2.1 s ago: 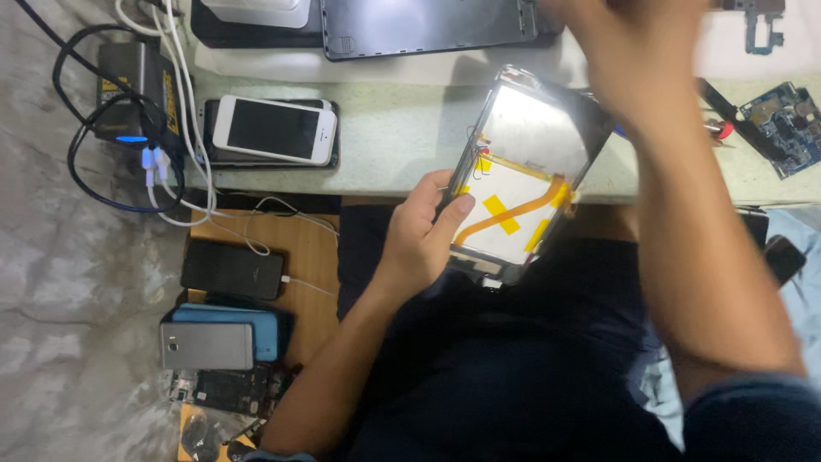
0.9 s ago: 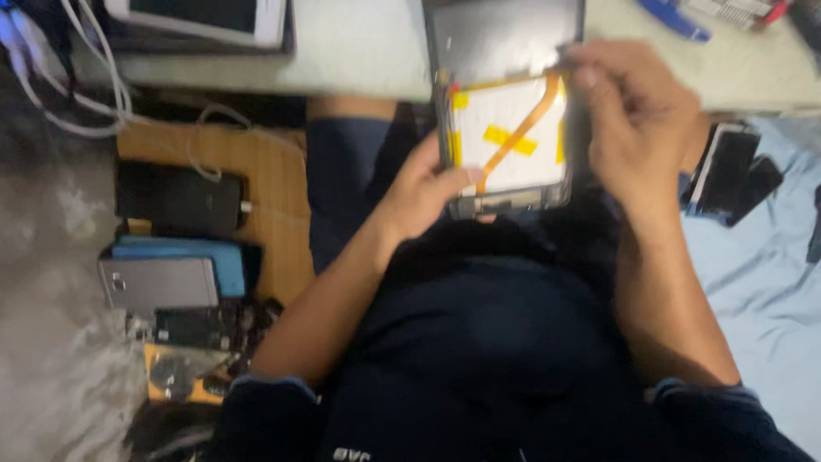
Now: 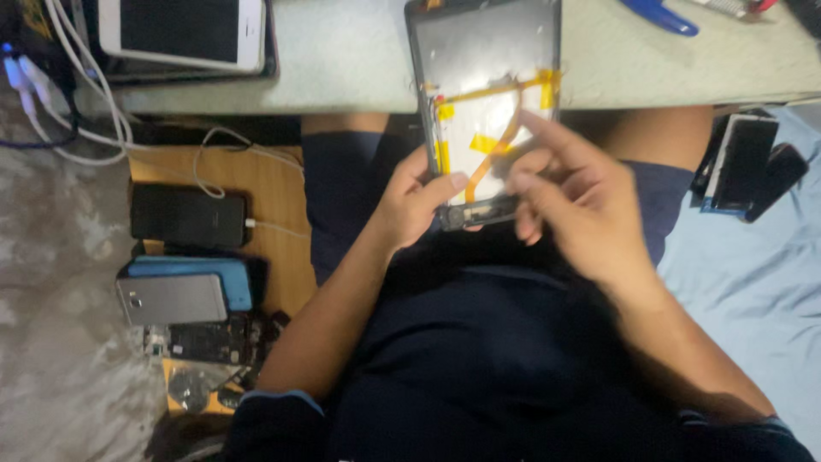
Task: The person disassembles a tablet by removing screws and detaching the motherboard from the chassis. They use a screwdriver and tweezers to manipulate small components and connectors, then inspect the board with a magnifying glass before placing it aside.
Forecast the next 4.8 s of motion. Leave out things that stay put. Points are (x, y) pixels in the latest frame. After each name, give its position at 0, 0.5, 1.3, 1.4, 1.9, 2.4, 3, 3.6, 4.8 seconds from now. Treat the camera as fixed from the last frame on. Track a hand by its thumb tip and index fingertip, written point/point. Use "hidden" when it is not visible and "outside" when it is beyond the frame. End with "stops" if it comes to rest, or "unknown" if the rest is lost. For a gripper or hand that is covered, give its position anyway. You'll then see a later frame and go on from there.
opened tablet chassis with white battery: (490, 109) (493, 108) (502, 107) (501, 108) (507, 112) (511, 110) (506, 106) (515, 109) (526, 67)
orange ribbon cable: (498, 148) (501, 158) (492, 166) (488, 167) (481, 172) (474, 188) (481, 170) (477, 175) (477, 143)
left hand: (460, 181)/(472, 148) (462, 179)/(479, 154) (464, 178)/(480, 153) (465, 178)/(480, 151) (464, 179)/(479, 151) (470, 182)/(482, 154) (469, 175)/(478, 146) (471, 163)/(475, 142) (473, 118)/(479, 107)
right hand: (526, 186)/(526, 124) (510, 165)/(526, 131) (514, 162)/(540, 136) (495, 174)/(517, 143) (507, 163)/(506, 153) (498, 159)/(502, 149) (505, 163)/(508, 152) (502, 166)/(512, 165) (501, 128)/(512, 112)

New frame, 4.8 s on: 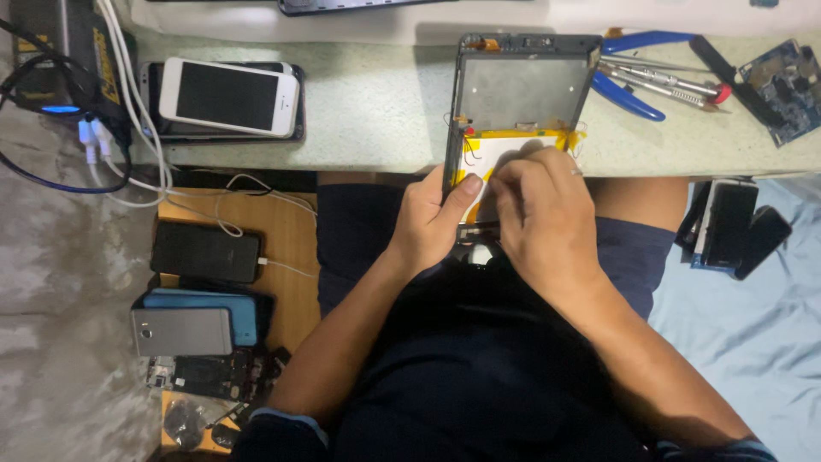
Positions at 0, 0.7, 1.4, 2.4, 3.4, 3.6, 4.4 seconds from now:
opened tablet chassis with white battery: (520, 139) (519, 131) (521, 139) (505, 126) (497, 133) stops
orange ribbon cable: (480, 200) (476, 201) (497, 205) (516, 251) (511, 268) (515, 270) (518, 267)
left hand: (476, 179)/(481, 170) (477, 176)/(484, 167) (484, 179)/(491, 165) (503, 227)/(492, 166) stops
right hand: (500, 188)/(509, 176) (495, 193)/(518, 168) (518, 210)/(522, 203) (534, 262)/(539, 255) (575, 182)/(578, 172) (573, 185)/(576, 173) (575, 205)/(571, 183)

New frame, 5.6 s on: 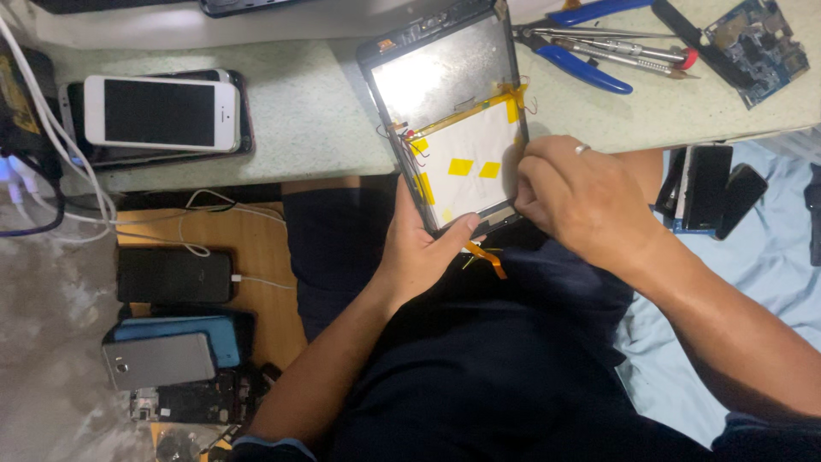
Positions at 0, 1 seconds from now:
right hand: (523, 188)/(524, 168) (523, 172)/(531, 160)

